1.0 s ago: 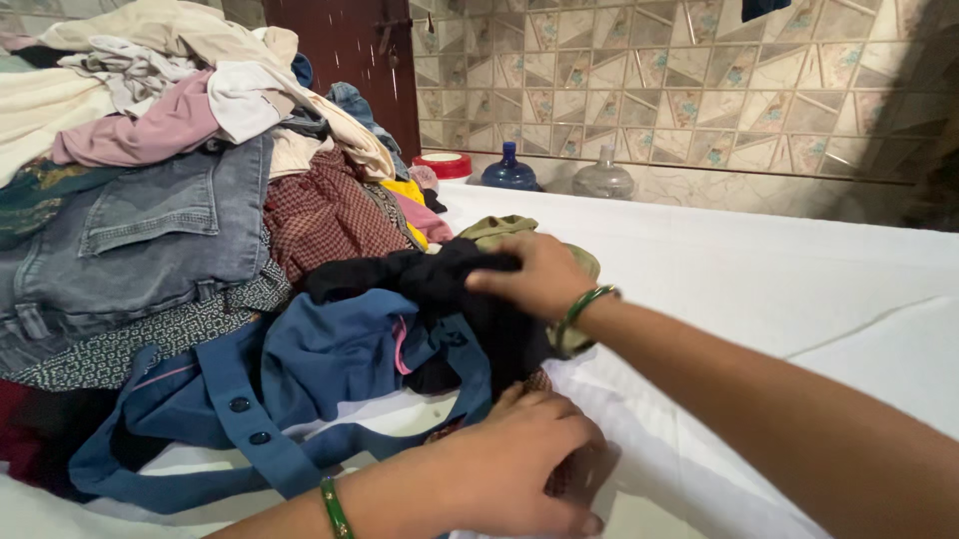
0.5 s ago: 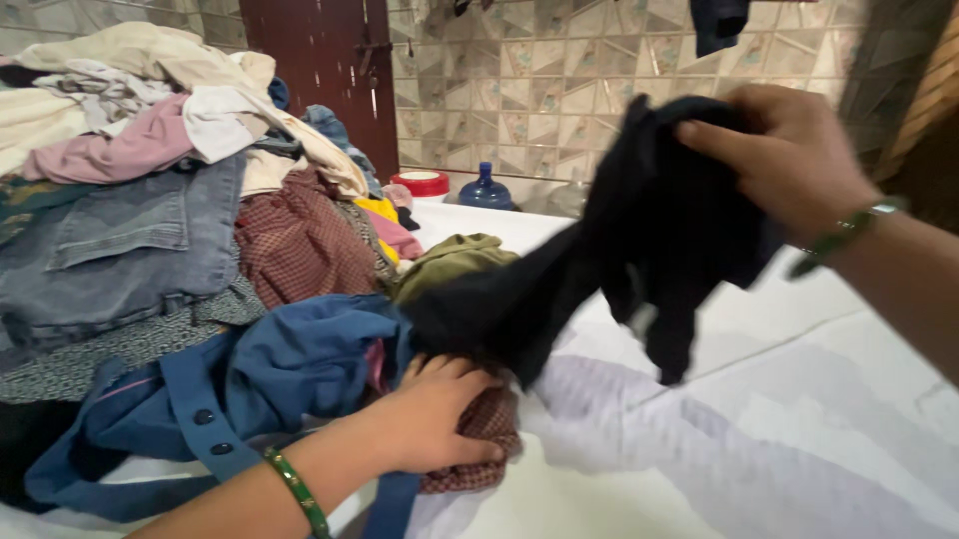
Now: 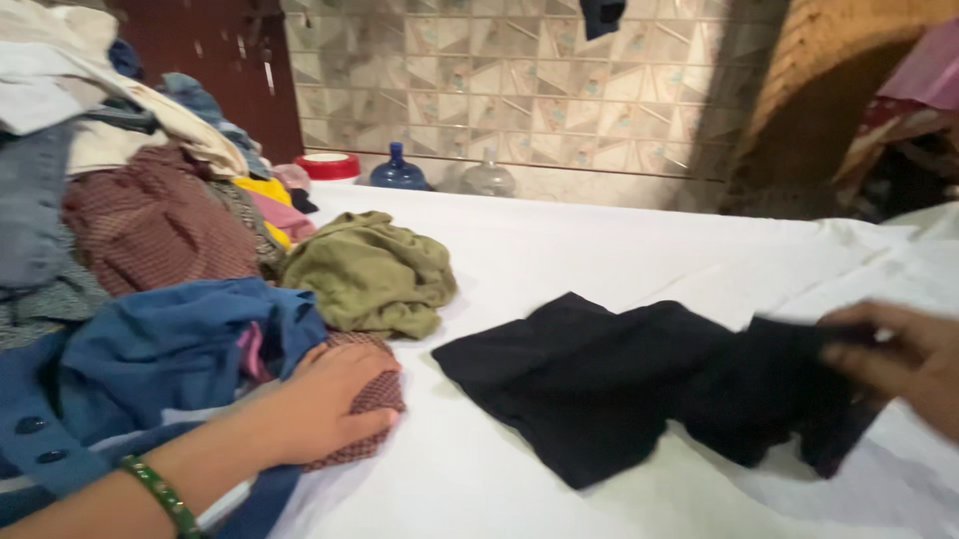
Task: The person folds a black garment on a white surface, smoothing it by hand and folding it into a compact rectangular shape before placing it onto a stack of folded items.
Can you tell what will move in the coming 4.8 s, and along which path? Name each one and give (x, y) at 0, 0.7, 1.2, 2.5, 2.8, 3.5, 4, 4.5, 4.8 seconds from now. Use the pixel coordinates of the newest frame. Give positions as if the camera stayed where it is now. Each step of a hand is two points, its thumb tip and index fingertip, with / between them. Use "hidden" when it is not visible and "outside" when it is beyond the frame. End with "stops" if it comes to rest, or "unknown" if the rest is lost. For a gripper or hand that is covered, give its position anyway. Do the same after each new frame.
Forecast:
black garment with white drawstring: (644, 382) (652, 396) (668, 402) (773, 387) (755, 372) (722, 389) (724, 387) (726, 368) (710, 365)
left hand: (388, 421)/(397, 368) (385, 414)/(403, 364) (490, 444)/(503, 370) (661, 334)/(652, 294) (724, 459)/(772, 417) (577, 384)/(597, 363) (636, 453)/(633, 409) (574, 348)/(584, 339) (566, 304)/(559, 298)
right hand: (839, 354)/(825, 336) (828, 499)/(796, 427) (847, 504)/(805, 422) (910, 416)/(931, 372) (882, 425)/(895, 369) (871, 444)/(876, 385) (902, 489)/(861, 442) outside/(935, 408) (948, 399)/(929, 394)

